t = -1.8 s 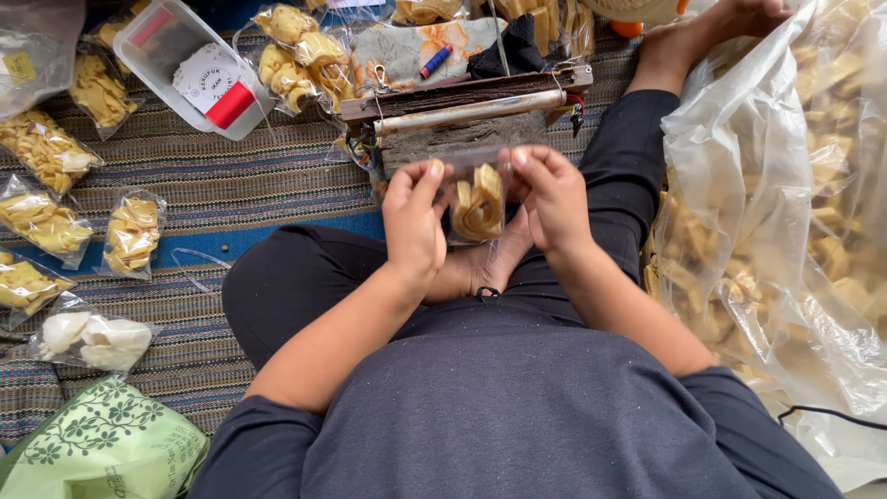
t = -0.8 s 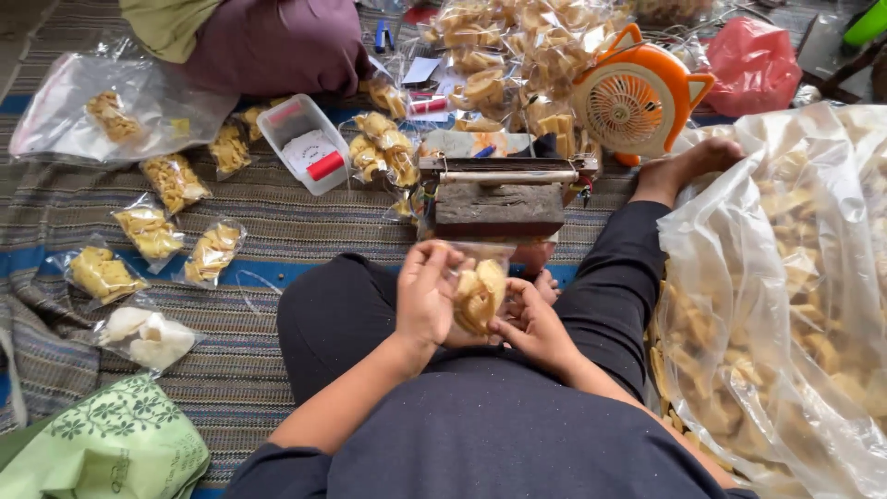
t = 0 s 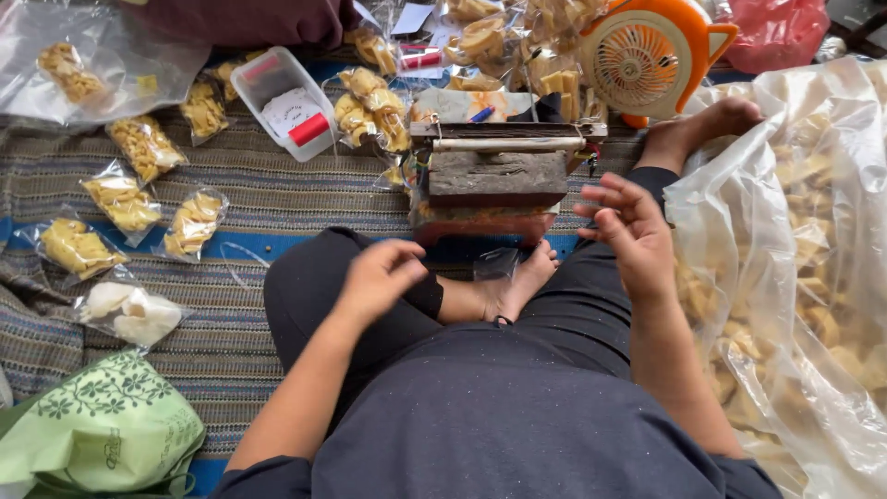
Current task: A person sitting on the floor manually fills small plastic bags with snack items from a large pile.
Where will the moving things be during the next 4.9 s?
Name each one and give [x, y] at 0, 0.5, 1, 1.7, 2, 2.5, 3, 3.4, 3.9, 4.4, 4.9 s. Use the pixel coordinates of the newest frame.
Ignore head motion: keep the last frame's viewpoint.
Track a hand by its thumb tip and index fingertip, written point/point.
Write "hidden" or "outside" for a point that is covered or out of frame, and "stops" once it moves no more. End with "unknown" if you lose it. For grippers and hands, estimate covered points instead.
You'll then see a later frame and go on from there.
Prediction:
small clear snack bag: [495, 269] [495, 269] [501, 268] [501, 275] [502, 273] [506, 293] [502, 290] [496, 301] [501, 299] [504, 276] [520, 282]
large translucent plastic sack of crackers: [787, 277] [787, 277] [787, 277] [787, 277] [787, 277] [787, 277] [787, 277] [787, 277] [787, 277] [787, 277] [810, 330]
left hand: [422, 271]/[423, 255] [283, 360]/[270, 324] [321, 267]/[293, 254] [518, 299]/[504, 239] [510, 288]/[511, 249] [486, 329]/[499, 275] [485, 284]/[492, 254] [502, 319]/[505, 262] [499, 313]/[487, 305] [492, 288]/[495, 287] [500, 291]/[508, 284]
right hand: [604, 212]/[608, 178] [559, 274]/[558, 255] [507, 296]/[498, 271] [502, 298]/[546, 232] [522, 261]/[522, 255] [536, 278]/[532, 279] [546, 317]/[563, 246] [511, 305]/[518, 297] [509, 306]/[516, 286] [655, 275]/[646, 270] [722, 262]/[759, 258]

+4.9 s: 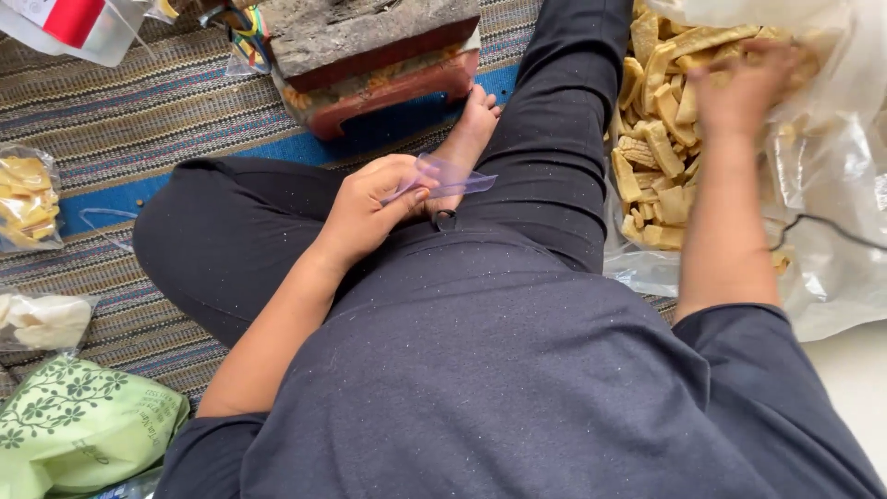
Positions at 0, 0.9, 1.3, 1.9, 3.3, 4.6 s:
small clear snack bag: [443, 182] [439, 205] [410, 202] [431, 192] [445, 152] [471, 182]
pair of yellow cracker strips: hidden [606, 254] [524, 217] [444, 188] [447, 178] [456, 198]
pale curved cracker: hidden hidden hidden hidden [639, 68] [501, 152]
large translucent plastic sack of crackers: [804, 146] [742, 136] stops
left hand: [423, 197]/[431, 186] [434, 212]/[430, 179] [423, 216]/[430, 181] [438, 198]/[439, 166] [444, 151]/[454, 131] [469, 207]/[474, 157]
right hand: [698, 66]/[743, 48] [593, 254]/[606, 226] [543, 240]/[545, 189] [453, 218]/[445, 167] [632, 95]/[650, 73] [523, 161]/[519, 117]

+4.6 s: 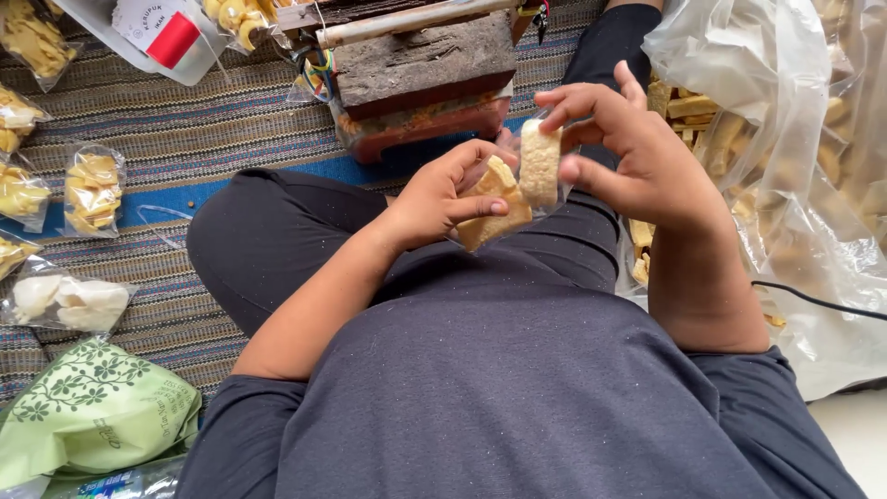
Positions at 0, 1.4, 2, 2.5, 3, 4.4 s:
small clear snack bag: [506, 191] [496, 170] [500, 178] [487, 153] [499, 164] [505, 182]
pair of yellow cracker strips: [491, 205] [498, 198] [503, 204] [480, 173] [484, 186] hidden
pale curved cracker: [539, 162] [483, 174] [497, 187] [496, 157] [507, 162] [509, 176]
small yellow cracker piece: hidden hidden hidden [671, 125] [629, 116] [488, 189]
large translucent plastic sack of crackers: [783, 166] [809, 185] [801, 160] stops
left hand: [502, 214]/[510, 168] [482, 223]/[492, 139] [496, 230]/[498, 148] [487, 190]/[482, 128] [492, 199]/[494, 140] [473, 193]/[467, 137]
right hand: [559, 172]/[558, 131] [731, 133]/[740, 117] [666, 158]/[678, 160] [652, 151]/[661, 143] [641, 113]/[650, 90] [542, 182]/[555, 173]

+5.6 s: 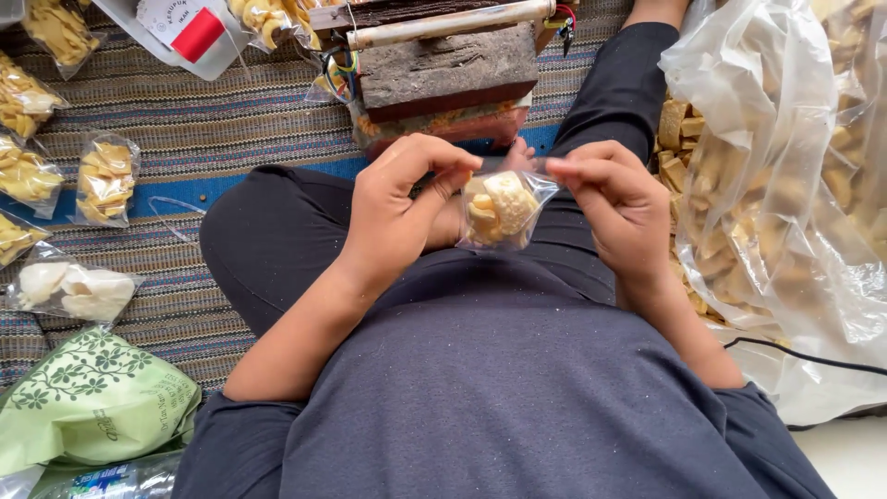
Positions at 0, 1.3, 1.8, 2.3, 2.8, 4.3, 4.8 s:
small clear snack bag: [502, 205] [471, 120] [464, 112] [467, 108] [466, 109] [456, 165] [445, 176]
pale curved cracker: [513, 202] [471, 104] [466, 98] [468, 94] [467, 95] [457, 159] [438, 175]
small yellow cracker piece: [482, 207] [452, 124] [447, 118] [449, 115] [447, 114] hidden hidden
left hand: [465, 169]/[474, 164] [422, 68]/[423, 73] [414, 55]/[411, 67] [417, 51]/[413, 65] [418, 52]/[412, 64] [436, 146]/[432, 152] [425, 149]/[400, 120]
right hand: [566, 173]/[556, 169] [512, 57]/[508, 59] [499, 48]/[503, 56] [500, 40]/[505, 50] [499, 39]/[500, 49] [509, 155]/[520, 144] [476, 222]/[473, 167]

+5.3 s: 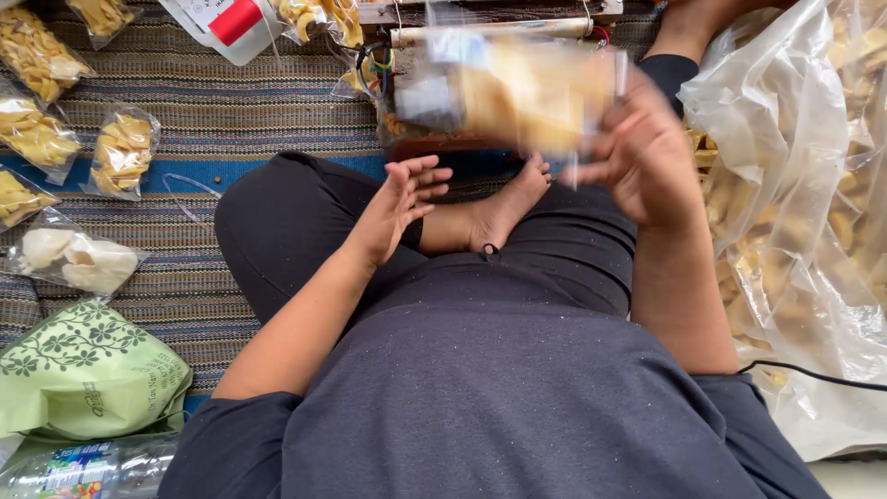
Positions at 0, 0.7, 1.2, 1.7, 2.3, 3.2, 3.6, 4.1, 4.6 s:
clear water bottle with blue cap: [83, 470] [83, 470] [83, 470] [83, 470] [83, 470] outside [243, 498] stops
green floral tote bag: [90, 374] [90, 374] [90, 374] [90, 374] [90, 374] [90, 374] [90, 374] [78, 410] [78, 391]
left hand: [390, 165]/[437, 160] [493, 225]/[484, 179] [468, 211]/[464, 189] [350, 309]/[330, 268] [352, 304]/[338, 259] [68, 443]/[38, 498] [58, 420]/[76, 431] [115, 382]/[104, 365] [123, 427]/[98, 438]
right hand: [625, 124]/[601, 60] [509, 201]/[507, 191] [522, 187]/[524, 165] [540, 268]/[555, 225] [540, 262]/[563, 213] stops

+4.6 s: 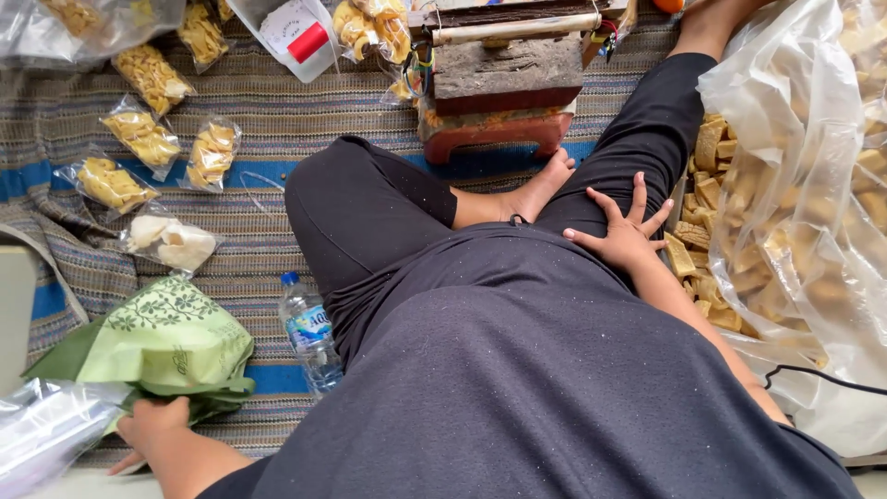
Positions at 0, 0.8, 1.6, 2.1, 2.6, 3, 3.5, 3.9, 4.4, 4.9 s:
green floral tote bag: [155, 349] [162, 353] [180, 342] stops
large pack of clear plastic bags with green label: [49, 432] [49, 432] [65, 431] [71, 427] [177, 302] [371, 73] [428, 95] [434, 104] [358, 87] hidden
left hand: [186, 393]/[163, 403] [148, 396]/[127, 420] [173, 349]/[145, 373] [146, 398]/[123, 409] unknown
right hand: [567, 237]/[593, 196] [574, 237]/[597, 193] [571, 237]/[597, 196] [572, 237]/[597, 196] [575, 229]/[599, 191] [579, 221]/[597, 192] [586, 217]/[597, 194] [591, 213]/[597, 194] stops

